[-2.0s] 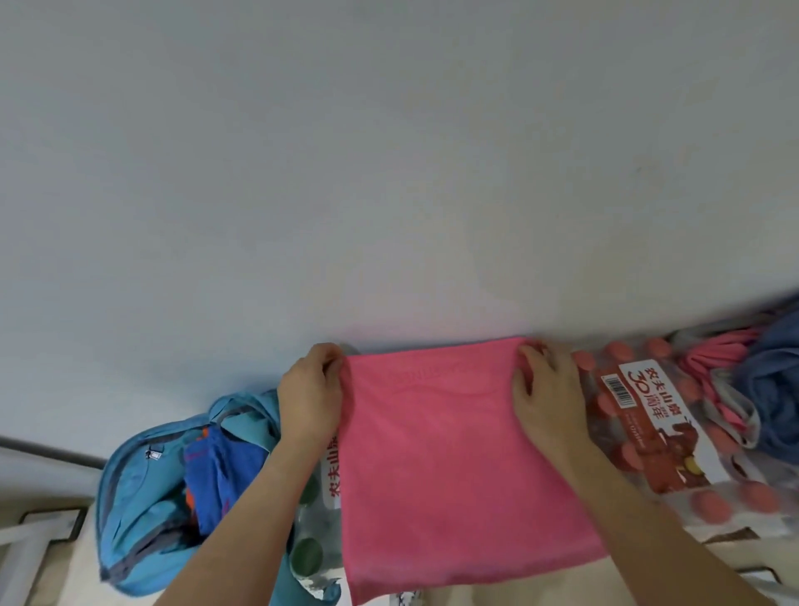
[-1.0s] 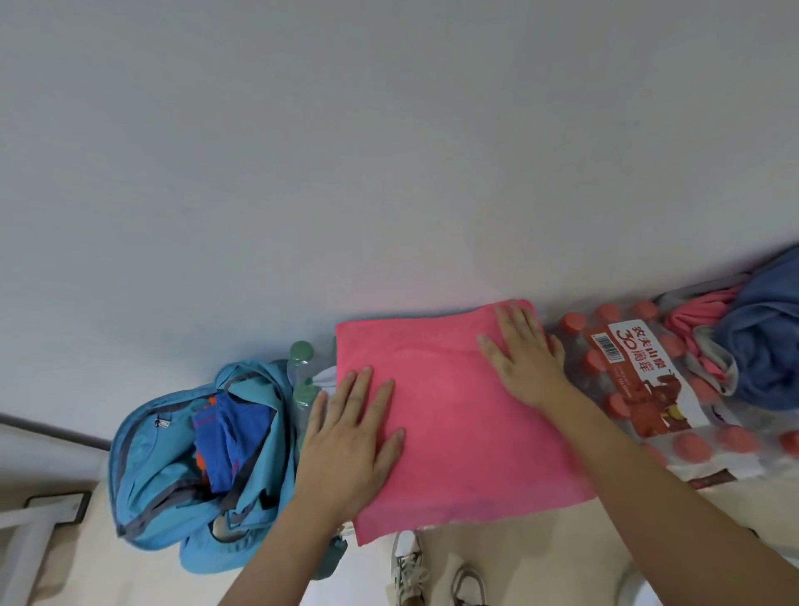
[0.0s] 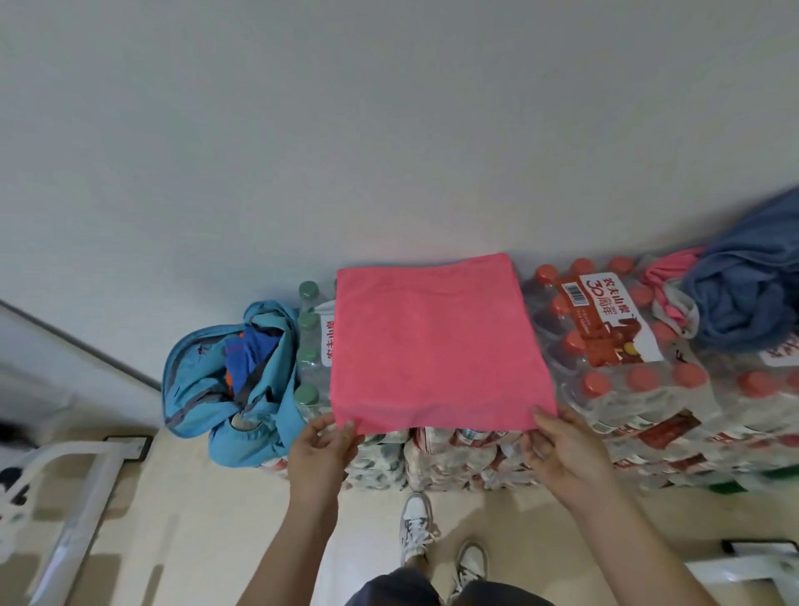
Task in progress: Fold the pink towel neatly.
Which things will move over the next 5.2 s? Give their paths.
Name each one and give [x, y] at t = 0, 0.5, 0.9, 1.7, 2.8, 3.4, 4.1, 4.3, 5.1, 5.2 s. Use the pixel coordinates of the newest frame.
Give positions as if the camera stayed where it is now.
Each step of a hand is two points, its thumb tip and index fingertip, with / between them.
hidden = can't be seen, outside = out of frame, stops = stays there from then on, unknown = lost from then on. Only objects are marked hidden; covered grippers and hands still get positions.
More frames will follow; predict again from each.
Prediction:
pink towel: [434, 347] [435, 353] [435, 346] [427, 319] [426, 323] [429, 315] [356, 352] [347, 350] [338, 351] [338, 351]
left hand: [353, 420]/[343, 419] [341, 439]/[348, 415] [333, 423]/[339, 408] [330, 290]/[333, 292] [344, 281]/[337, 275] [353, 286]/[336, 271] [334, 398]/[338, 395] [330, 418]/[333, 408] [308, 435]/[319, 410] [302, 438]/[310, 436]
right hand: [526, 411]/[536, 401] [545, 426]/[542, 392] [568, 419]/[554, 416] [522, 273]/[519, 280] [497, 262]/[504, 264] [501, 262]/[493, 260] [325, 274]/[305, 231] [351, 343]/[355, 298] [389, 415]/[377, 391] [398, 415]/[380, 400]

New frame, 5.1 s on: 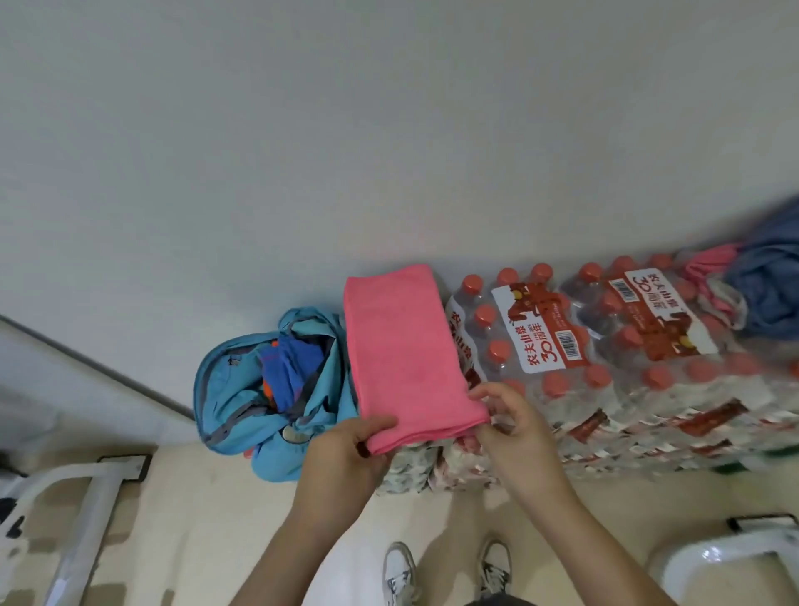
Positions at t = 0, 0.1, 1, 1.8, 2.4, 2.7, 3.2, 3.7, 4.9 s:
left hand: [389, 445]/[397, 418] [386, 448]/[389, 446] [389, 449]/[433, 408] [363, 319]/[366, 315] [358, 309]/[368, 317] [362, 312]/[366, 311] [362, 310]/[363, 305] [408, 322]/[399, 319] [396, 401]/[406, 375]
right hand: [470, 421]/[463, 397] [479, 420]/[467, 406] [451, 438]/[420, 412] [424, 306]/[430, 310] [422, 303]/[419, 290] [423, 306]/[418, 308] [422, 323]/[419, 303] [423, 328]/[420, 313] [393, 333]/[375, 313]

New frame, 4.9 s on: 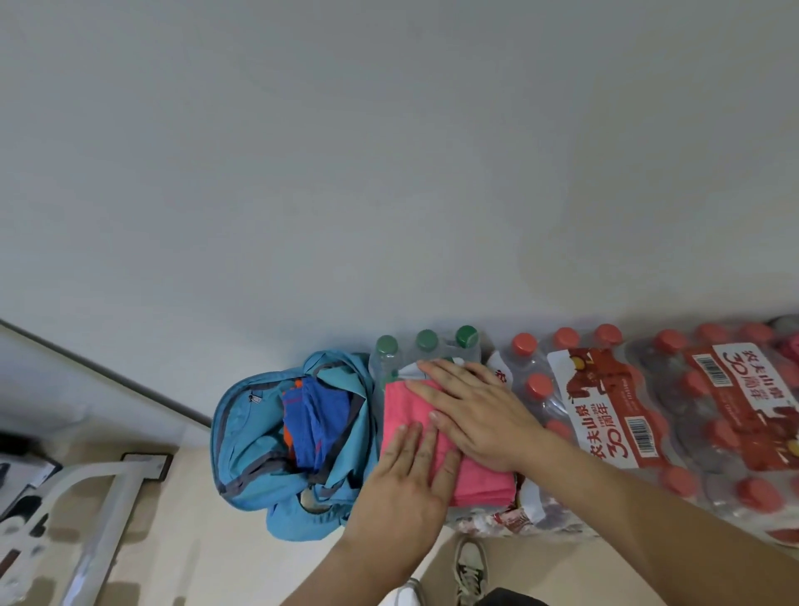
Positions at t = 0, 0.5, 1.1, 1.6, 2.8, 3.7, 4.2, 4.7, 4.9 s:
pink towel: [443, 444] [444, 426] [453, 432] [455, 422] [456, 404] [305, 390] [251, 421] [299, 416] [300, 416]
left hand: [433, 493]/[443, 454] [440, 491]/[437, 455] [429, 426]/[425, 405] [426, 388]/[411, 398] [430, 440]/[442, 401] [296, 395]/[293, 387] [253, 421]/[246, 408] [303, 419]/[315, 379] [315, 423]/[311, 386]
right hand: [432, 408]/[411, 377] [465, 532]/[445, 461] [483, 430]/[473, 411] [472, 394]/[473, 393] [481, 421]/[460, 380] [389, 433]/[389, 408] [336, 417]/[326, 417] [341, 392]/[323, 344] [352, 412]/[332, 350]

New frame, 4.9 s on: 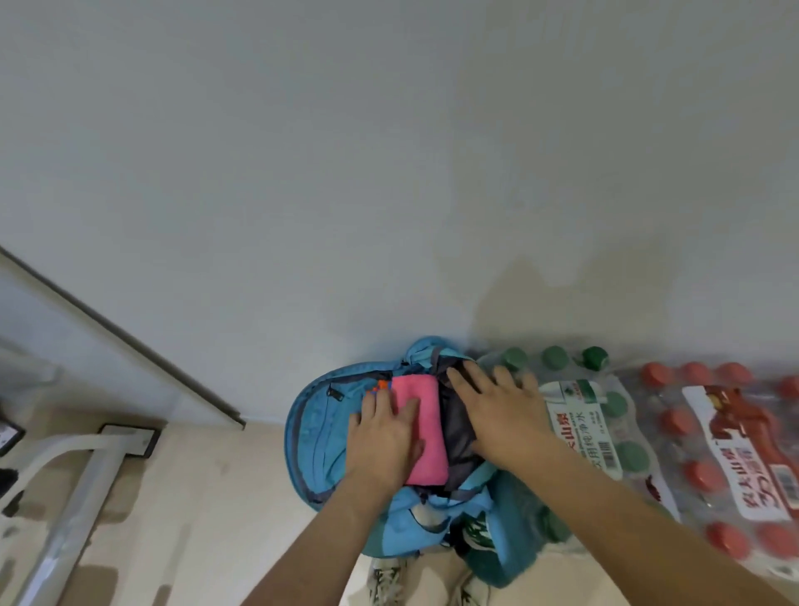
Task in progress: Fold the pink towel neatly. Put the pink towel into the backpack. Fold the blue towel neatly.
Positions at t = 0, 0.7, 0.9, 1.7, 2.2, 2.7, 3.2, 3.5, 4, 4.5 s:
pink towel: [421, 429] [432, 430] [433, 432] [453, 417] stops
turquoise backpack: [397, 450] [408, 446] [538, 464] stops
left hand: [421, 434]/[413, 391] [444, 466]/[433, 402] [449, 447]/[438, 396] outside outside outside outside outside outside outside
right hand: [472, 429]/[451, 357] [497, 448]/[495, 431] [514, 434]/[506, 394] outside outside outside outside outside outside outside

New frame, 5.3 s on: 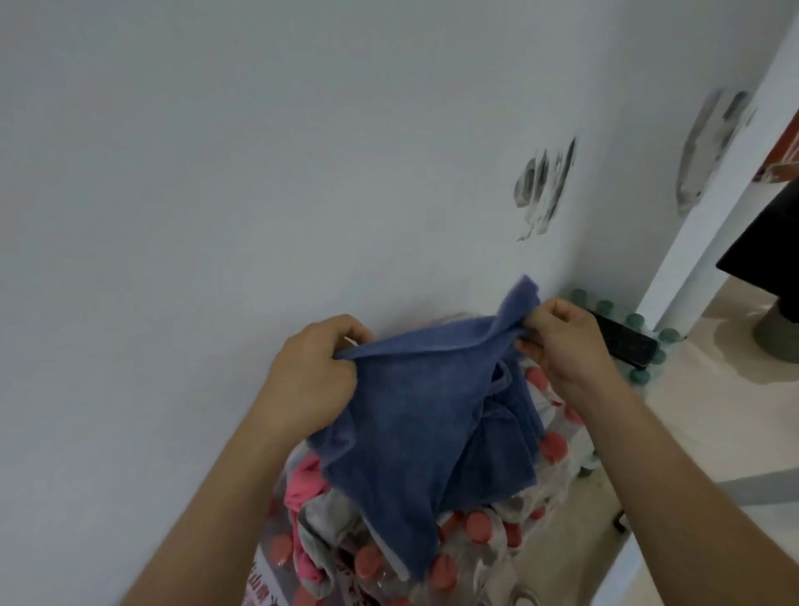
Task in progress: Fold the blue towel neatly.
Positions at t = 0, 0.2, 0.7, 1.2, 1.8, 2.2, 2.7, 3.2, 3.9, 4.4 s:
blue towel: [412, 419] [392, 384] [309, 313] [81, 360] outside outside outside outside outside outside
left hand: [335, 367]/[374, 349] [355, 291]/[371, 330] [160, 104]/outside unknown
right hand: [523, 313]/[537, 323] [498, 331]/[495, 304] [308, 403]/[378, 224] [180, 385]/[166, 415] outside outside outside outside outside outside

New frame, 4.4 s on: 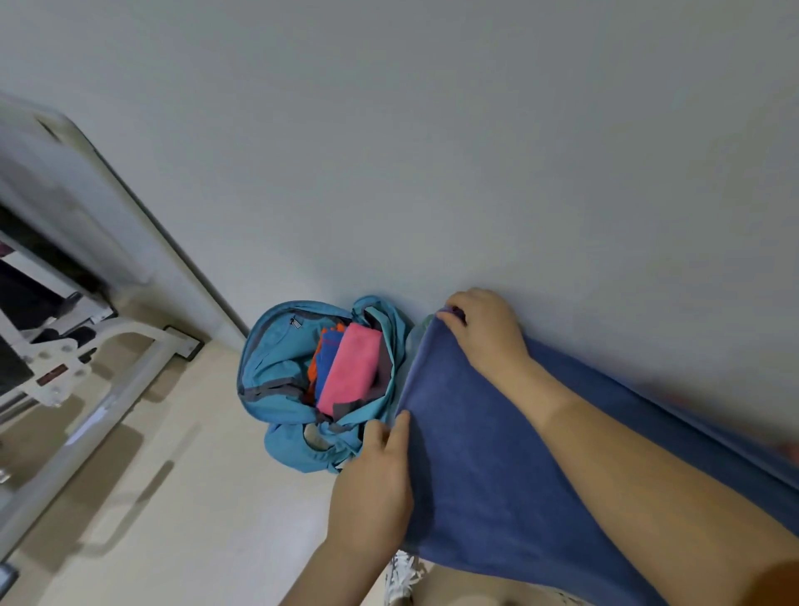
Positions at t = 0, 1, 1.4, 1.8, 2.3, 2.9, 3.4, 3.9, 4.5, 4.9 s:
blue towel: [537, 475] [656, 515] [617, 505] [650, 507] [680, 506] [724, 517] [757, 532] [775, 530] [775, 545] [635, 485]
left hand: [393, 454]/[402, 396] [460, 425]/[456, 394] [687, 473]/[703, 454] [723, 422]/[696, 419] [733, 430]/[729, 423] outside outside outside outside [541, 401]/[547, 313]
right hand: [444, 309]/[451, 316] [583, 436]/[578, 393] outside outside outside outside outside outside outside [581, 577]/[534, 492]

